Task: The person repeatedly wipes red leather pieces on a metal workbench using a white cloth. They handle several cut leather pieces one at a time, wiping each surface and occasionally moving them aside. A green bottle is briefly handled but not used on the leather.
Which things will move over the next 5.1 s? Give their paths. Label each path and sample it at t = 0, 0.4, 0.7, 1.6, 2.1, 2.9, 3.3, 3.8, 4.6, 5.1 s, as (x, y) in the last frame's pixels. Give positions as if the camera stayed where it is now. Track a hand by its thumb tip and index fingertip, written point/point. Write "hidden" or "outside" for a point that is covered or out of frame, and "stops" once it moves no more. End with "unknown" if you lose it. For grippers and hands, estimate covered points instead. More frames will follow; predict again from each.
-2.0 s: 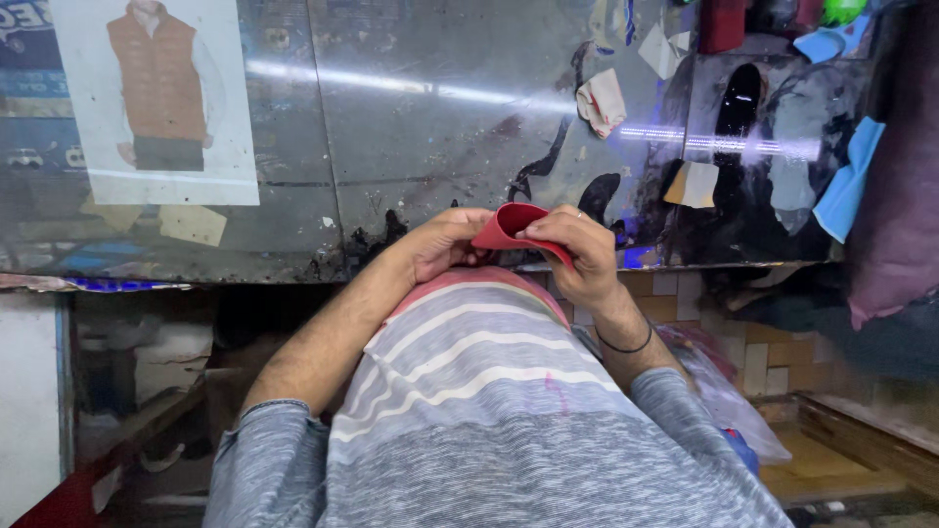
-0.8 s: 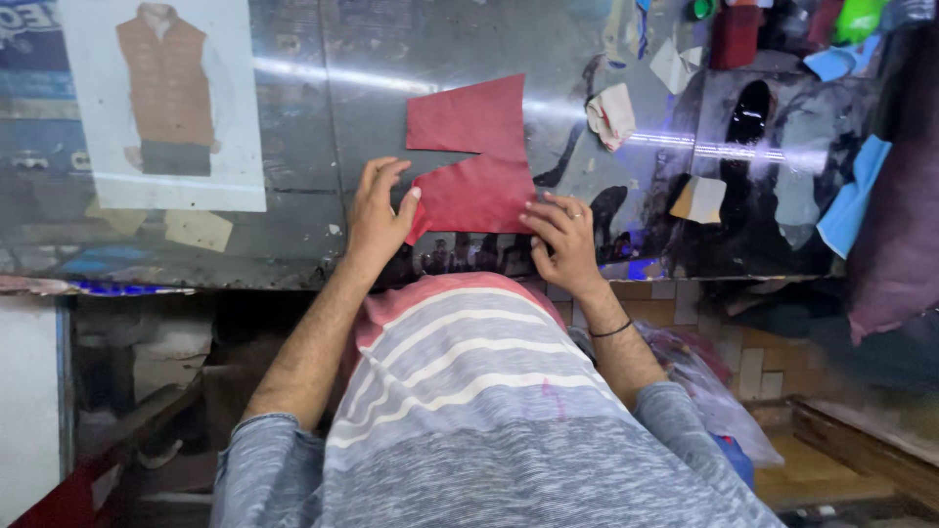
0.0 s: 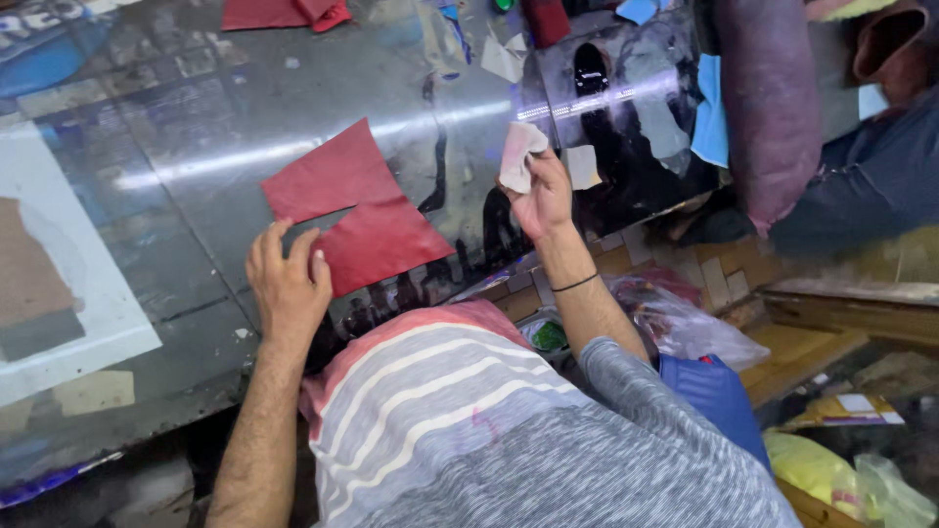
red notched leather piece: (361, 210) (337, 236) (331, 237) (339, 205) stops
white wiping cloth: (521, 155) (549, 196) (442, 217) (290, 155) (282, 197) (311, 275) (311, 249) (243, 205) (192, 160) (219, 215)
left hand: (320, 257)/(314, 231) (394, 235)/(374, 195) (386, 244)/(356, 200) (296, 262)/(258, 235) (297, 264)/(265, 238) (340, 274)/(328, 256) (326, 273)/(313, 256) (254, 287)/(250, 279) (251, 283)/(249, 276) (247, 283)/(246, 277)
right hand: (531, 154)/(525, 129) (574, 194)/(549, 176) (457, 203)/(451, 189) (342, 152)/(311, 142) (326, 172)/(303, 168) (361, 259)/(357, 236) (348, 228)/(341, 208) (297, 193)/(279, 181) (251, 164)/(231, 152) (278, 202)/(258, 188)

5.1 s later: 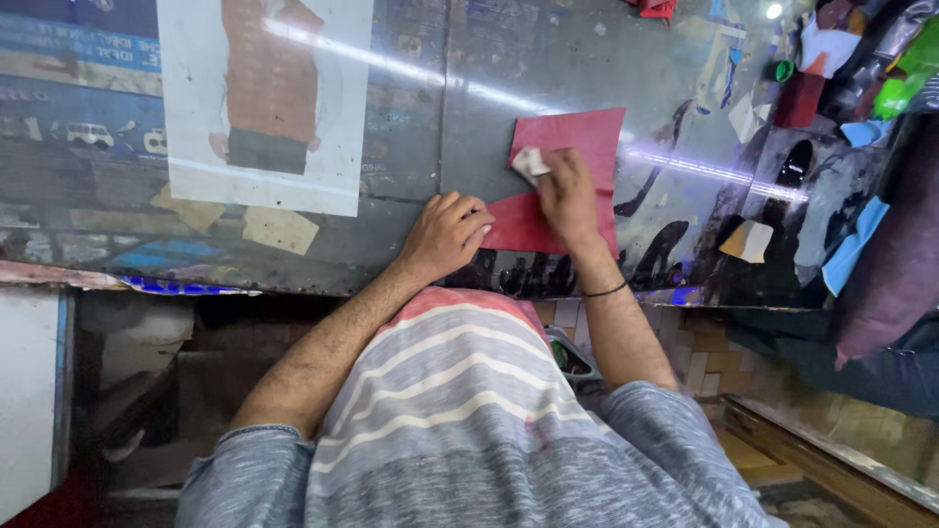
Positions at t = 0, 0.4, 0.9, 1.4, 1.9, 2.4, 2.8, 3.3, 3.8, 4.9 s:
white wiping cloth: (530, 164) (573, 156) (599, 162) (619, 120) (594, 123) (612, 137) (623, 210) (620, 209) (616, 172) (595, 115)
left hand: (487, 227)/(489, 221) (487, 225)/(488, 221) (535, 168)/(536, 148) (527, 165)/(538, 132) (519, 151)/(528, 115) (524, 160)/(539, 123) (543, 154)/(553, 119) (534, 152)/(538, 142) (538, 157)/(549, 125) (527, 143)/(537, 114)
right hand: (546, 170)/(545, 150) (579, 168)/(586, 155) (620, 172)/(613, 155) (634, 136)/(634, 108) (600, 140)/(596, 117) (628, 151)/(625, 130) (638, 223)/(636, 205) (630, 221)/(628, 202) (632, 182)/(638, 162) (587, 140)/(588, 118)

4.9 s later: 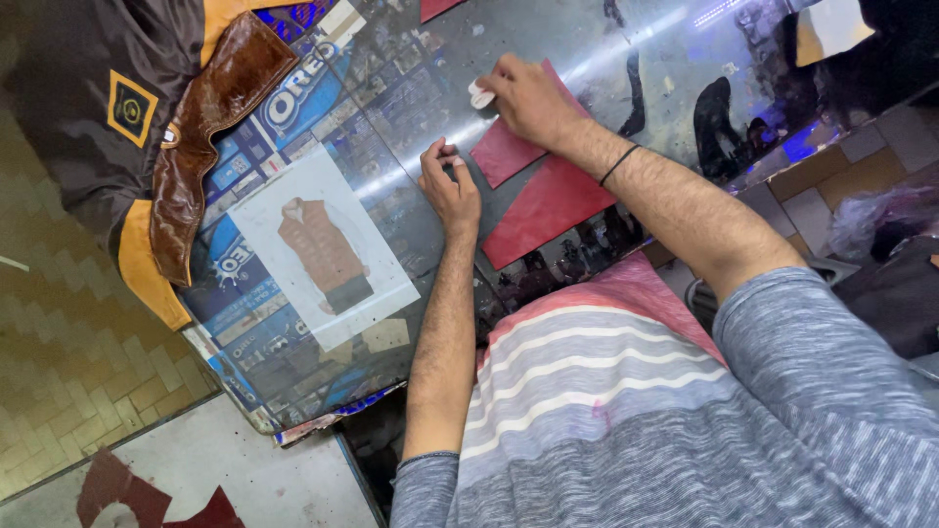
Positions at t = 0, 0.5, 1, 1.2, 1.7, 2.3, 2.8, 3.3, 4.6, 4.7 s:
white wiping cloth: (481, 94) (575, 77) (597, 147) (614, 154) (701, 168) (812, 147) outside outside (766, 94) (711, 115)
left hand: (458, 161)/(442, 140) (471, 157)/(464, 137) (474, 159)/(463, 138) (471, 159)/(457, 140) (575, 49)/(560, 24) outside (728, 53)/(734, 25) (563, 193)/(536, 189) (550, 203)/(529, 188) (547, 206)/(529, 190)
right hand: (495, 114)/(479, 101) (592, 85)/(575, 72) (622, 140)/(606, 123) (637, 148)/(624, 128) (709, 170)/(703, 155) (816, 151)/(811, 129) outside outside (773, 88)/(774, 76) (725, 116)/(720, 103)

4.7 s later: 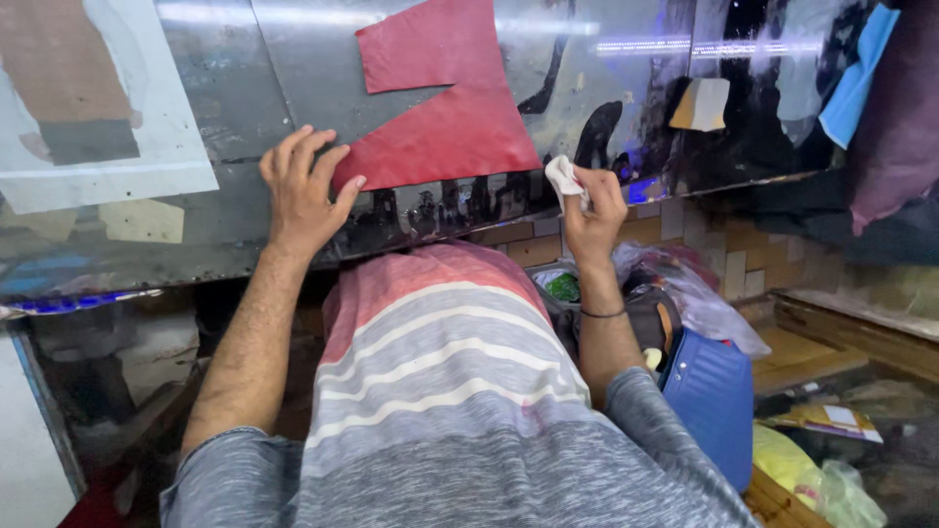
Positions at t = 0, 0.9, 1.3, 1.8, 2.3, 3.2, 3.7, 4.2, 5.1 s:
white wiping cloth: (563, 177) (427, 154) (446, 98) (431, 165) (444, 100) (398, 137) (351, 163) (345, 205) (408, 168)
left hand: (360, 183)/(344, 151) (354, 165)/(344, 129) (352, 167)/(342, 131) (348, 166)/(341, 130) (343, 170)/(333, 129) (300, 152)/(284, 116) (296, 150)/(287, 114) (298, 151)/(291, 116) (326, 141)/(313, 107)
right hand: (572, 185)/(576, 171) (457, 155)/(446, 133) (463, 114)/(453, 89) (451, 179)/(451, 157) (431, 126)/(428, 100) (401, 152)/(396, 132) (371, 170)/(362, 147) (373, 213)/(355, 191) (419, 193)/(418, 165)

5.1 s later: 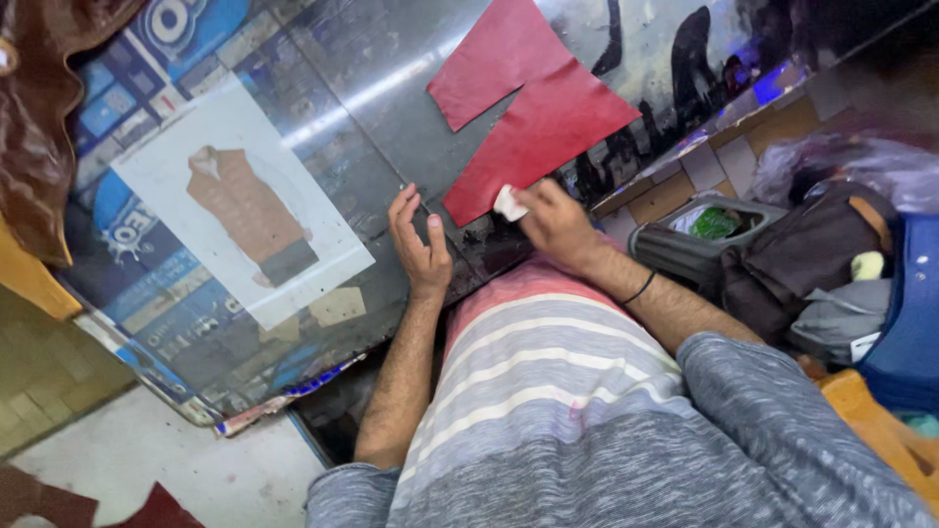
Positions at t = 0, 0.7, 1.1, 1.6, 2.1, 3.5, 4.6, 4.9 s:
white wiping cloth: (509, 202) (555, 72) (624, 140) (935, 42) outside outside outside outside
left hand: (436, 216)/(417, 195) (446, 223)/(435, 201) (459, 211)/(450, 190) (511, 163)/(493, 147) outside outside outside outside
right hand: (529, 218)/(516, 196) (565, 93)/(565, 73) (621, 162)/(625, 137) (936, 50)/outside outside outside outside outside

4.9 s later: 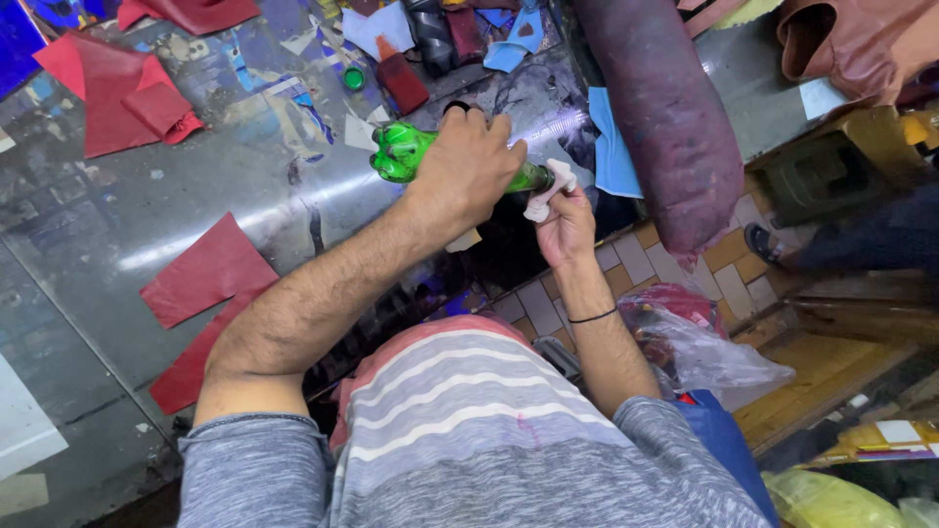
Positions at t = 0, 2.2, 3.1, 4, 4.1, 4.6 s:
white wiping cloth: (550, 189) (549, 157) (480, 178) (183, 317) (134, 369) (114, 354)
green plastic bottle: (455, 163) hidden (385, 28) hidden hidden hidden
left hand: (487, 180)/(510, 149) outside (72, 436)/(50, 431) (64, 436)/(22, 421) (59, 435)/(17, 420) (46, 438)/(11, 422)
right hand: (548, 190)/(551, 163) (556, 161)/(554, 150) (487, 163)/(489, 156) (191, 338)/(170, 325) (161, 372)/(134, 361) (131, 359)/(111, 347)

